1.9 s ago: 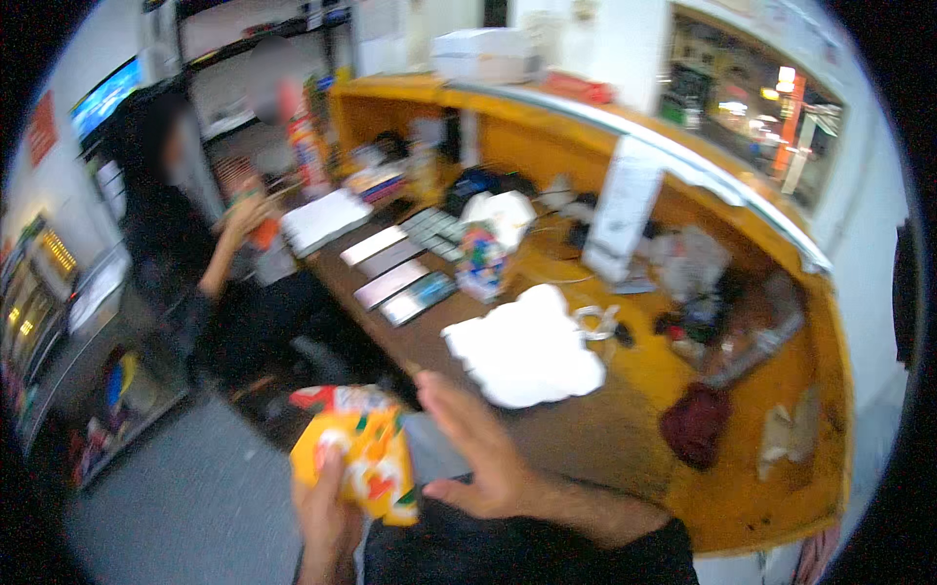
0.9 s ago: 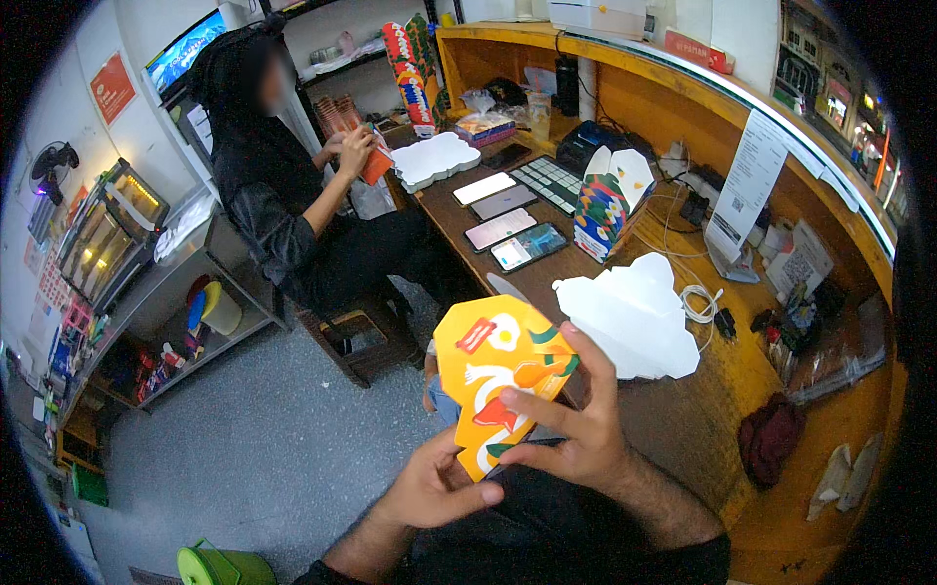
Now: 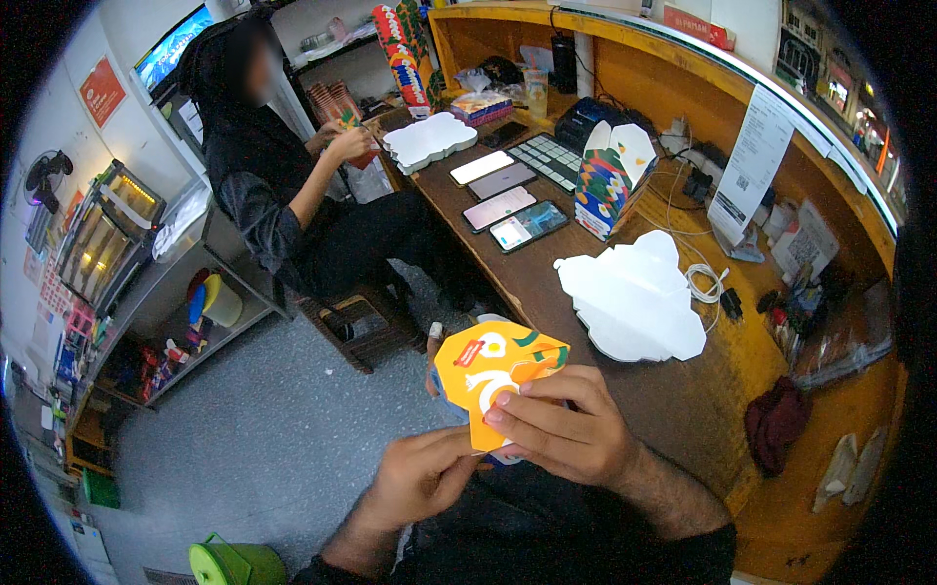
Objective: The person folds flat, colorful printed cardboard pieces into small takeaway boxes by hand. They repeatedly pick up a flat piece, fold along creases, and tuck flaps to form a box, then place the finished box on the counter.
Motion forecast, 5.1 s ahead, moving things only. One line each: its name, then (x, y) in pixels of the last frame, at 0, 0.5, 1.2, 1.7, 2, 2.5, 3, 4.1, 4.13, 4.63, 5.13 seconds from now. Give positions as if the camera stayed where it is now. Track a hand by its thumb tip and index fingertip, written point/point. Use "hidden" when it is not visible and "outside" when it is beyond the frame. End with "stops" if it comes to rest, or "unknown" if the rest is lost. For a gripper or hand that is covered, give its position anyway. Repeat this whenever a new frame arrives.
colorful printed cardboard takeaway box: (495, 380) (481, 383) (462, 377) (446, 360) (446, 356) (464, 379) (445, 384) (449, 425) (449, 434) (593, 464) (522, 446)
left hand: (477, 458)/(488, 434) (499, 460)/(483, 458) (472, 418)/(461, 375) (486, 422)/(472, 380) (484, 422)/(471, 381) (512, 446)/(504, 403) (497, 439)/(479, 404) (503, 507)/(493, 467) (508, 510)/(499, 472) (506, 538)/(544, 510) (504, 529)/(509, 429)
right hand: (510, 454)/(495, 420) (518, 444)/(512, 417) (513, 441)/(515, 420) (522, 423)/(534, 414) (522, 420)/(532, 410) (515, 419)/(533, 340) (527, 395)/(523, 396) (544, 515)/(548, 485) (545, 519)/(547, 485) outside/(618, 344) (531, 477)/(569, 291)

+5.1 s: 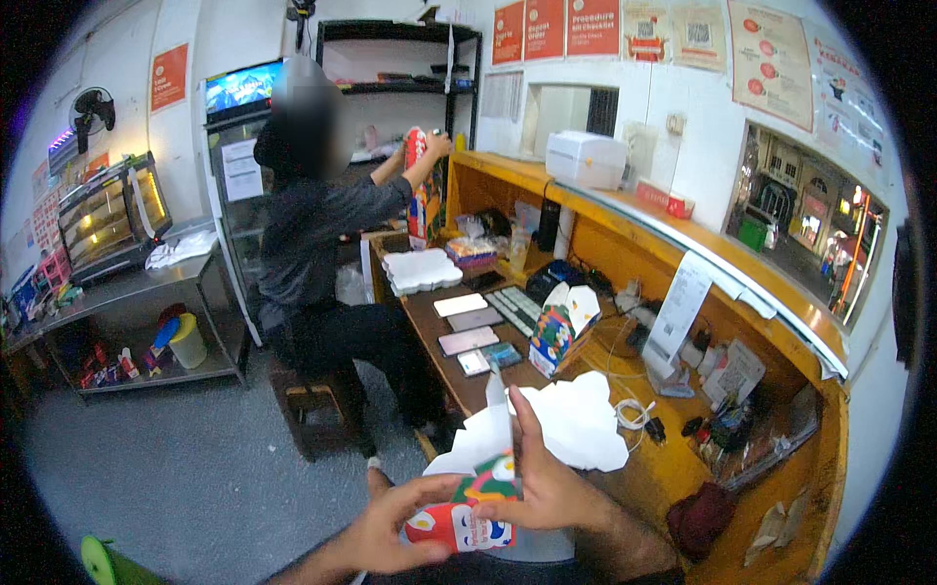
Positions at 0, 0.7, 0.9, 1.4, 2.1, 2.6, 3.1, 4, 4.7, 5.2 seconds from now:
colorful printed cardboard takeaway box: (471, 490) (465, 462) (462, 465) (463, 451) (469, 436) (456, 434) (440, 431) (444, 427) (440, 443) (438, 431)
left hand: (453, 547)/(461, 483) (457, 471)/(455, 446) (459, 473)/(459, 449) (468, 482)/(474, 463) (453, 491)/(457, 476) (454, 485)/(460, 450) (434, 487)/(451, 475) (465, 494)/(462, 459) (446, 470)/(438, 450) (453, 468)/(441, 438)
right hand: (476, 514)/(517, 393) (484, 465)/(493, 411) (480, 466)/(488, 418) (481, 476)/(482, 434) (479, 486)/(484, 450) (484, 488)/(478, 466) (481, 488)/(479, 471) (487, 465)/(487, 452) (476, 481)/(482, 469) (483, 471)/(492, 463)

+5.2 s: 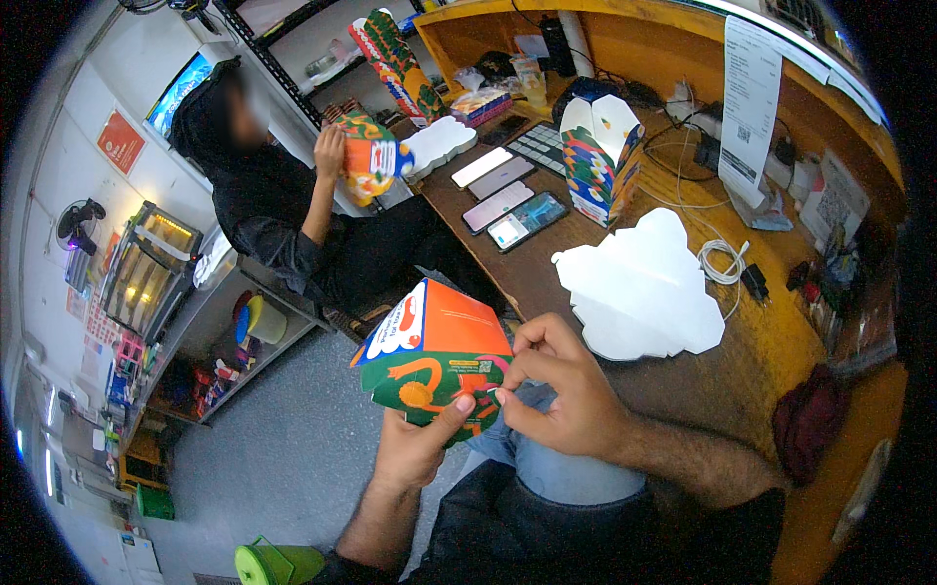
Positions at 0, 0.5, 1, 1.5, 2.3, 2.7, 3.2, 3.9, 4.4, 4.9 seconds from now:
colorful printed cardboard takeaway box: (436, 358) (440, 356) (437, 366) (443, 345) (450, 380) (449, 365) (466, 367) (480, 410) (494, 385) (486, 371)
left hand: (469, 401)/(452, 361) (473, 411)/(456, 367) (467, 420)/(455, 363) (483, 404)/(467, 360) (494, 434)/(498, 387) (489, 417)/(481, 374) (480, 414)/(481, 377) (493, 431)/(496, 407) (488, 394)/(454, 347) (481, 392)/(471, 363)
right hand: (505, 400)/(515, 389) (495, 401)/(505, 382) (498, 387)/(507, 362) (502, 385)/(505, 371) (515, 381)/(513, 393) (514, 360)/(522, 352) (495, 404)/(477, 356) (488, 434)/(466, 379) (496, 392)/(486, 344) (497, 393)/(488, 371)

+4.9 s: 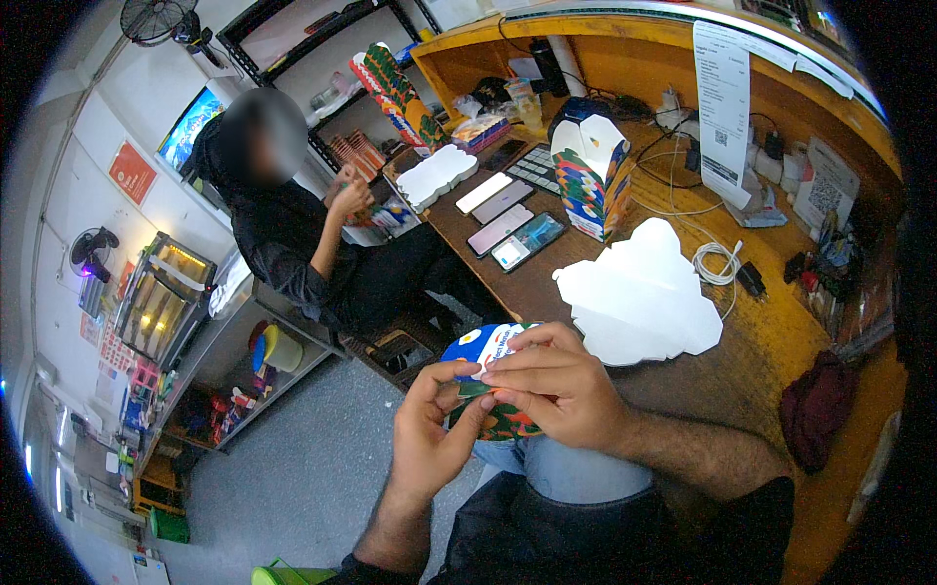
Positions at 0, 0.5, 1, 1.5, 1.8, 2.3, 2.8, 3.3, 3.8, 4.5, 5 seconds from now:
colorful printed cardboard takeaway box: (490, 380) (496, 405) (489, 409) (485, 420) (486, 421) (486, 427) (471, 418) (482, 407) (487, 382) (485, 402) (491, 384)
left hand: (487, 400)/(477, 373) (477, 411)/(460, 342) (475, 407)/(424, 356) (479, 411)/(480, 395) (480, 409)/(484, 395) (479, 418)/(486, 402) (470, 408)/(468, 391) (486, 414)/(476, 403) (499, 434)/(506, 423) (511, 478)/(410, 351) (507, 444)/(438, 327)
right hand: (501, 400)/(492, 380) (514, 384)/(504, 370) (530, 375)/(524, 366) (522, 415)/(495, 394) (530, 414)/(503, 398) (532, 412)/(504, 400) (519, 415)/(480, 371) (520, 395)/(493, 368) (524, 421)/(493, 322) (513, 471)/(527, 298) (532, 442)/(526, 417)

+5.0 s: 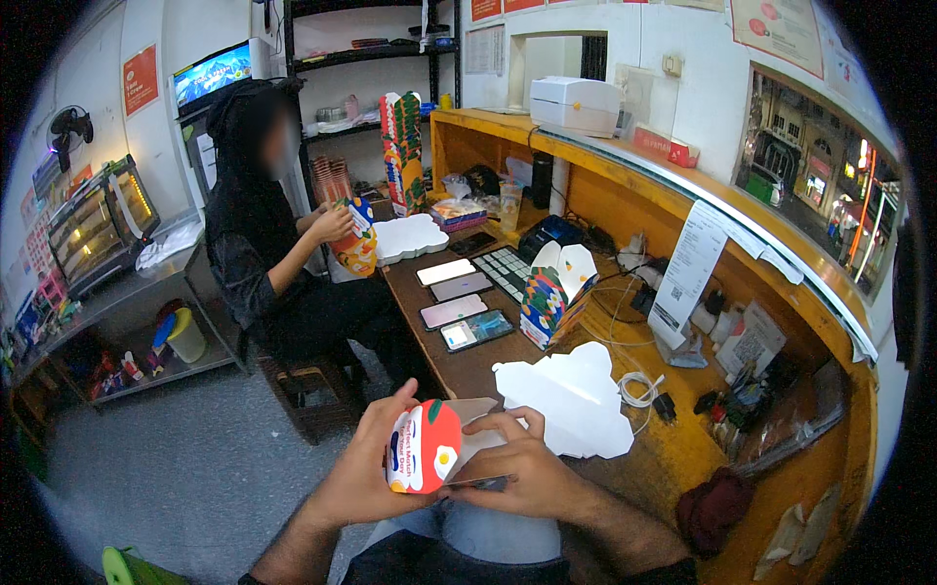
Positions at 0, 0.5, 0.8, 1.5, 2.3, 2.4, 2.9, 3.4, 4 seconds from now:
colorful printed cardboard takeaway box: (439, 446) (441, 428) (451, 436) (590, 286) (580, 257) (580, 270) (561, 269) (558, 285) (553, 284)
stack of nested colorful takeaway boxes: (555, 300) (555, 300) (555, 300) (555, 300) (555, 300) (555, 300) (555, 300) (535, 316) (533, 314)
left hand: (442, 501)/(409, 383) (384, 489)/(379, 403) (401, 507)/(392, 422) (468, 465)/(471, 451) (464, 465)/(473, 471) stops
right hand: (465, 503)/(462, 481) (447, 503)/(449, 476) (458, 503)/(455, 480) (571, 341)/(579, 327) (583, 265)/(603, 274) (584, 276)/(603, 284) (568, 288)/(589, 287) (592, 310)/(583, 284) (561, 284)/(570, 282)

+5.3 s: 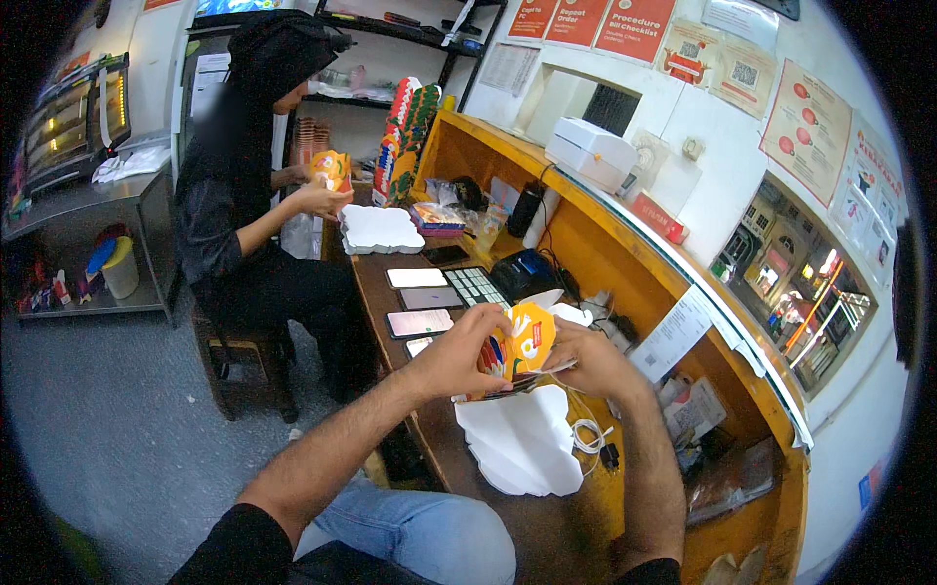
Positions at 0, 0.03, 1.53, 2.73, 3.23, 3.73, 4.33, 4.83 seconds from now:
colorful printed cardboard takeaway box: (530, 339) (530, 340) (518, 322) (569, 311) (569, 311) (569, 311) (569, 311) hidden
stack of nested colorful takeaway boxes: (495, 358) (496, 359) (512, 360) (535, 340) (535, 340) (535, 340) (535, 340) hidden
flat box blank, white with a colorful printed side: (518, 440) (518, 440) (518, 440) (518, 440) (522, 440) (523, 441) (636, 407) (574, 379)
left hand: (505, 387)/(506, 329) (505, 387)/(504, 330) (497, 359)/(509, 283) (679, 570)/outside (559, 465)/(562, 464) outside (548, 507)/(534, 420) (500, 415)/(493, 376)
right hand: (551, 383)/(542, 370) (549, 385)/(542, 371) (583, 328)/(575, 320) (542, 396)/(544, 391) (548, 403)/(552, 393) (556, 412)/(559, 401) (610, 370)/(616, 359) (537, 429)/(540, 389)

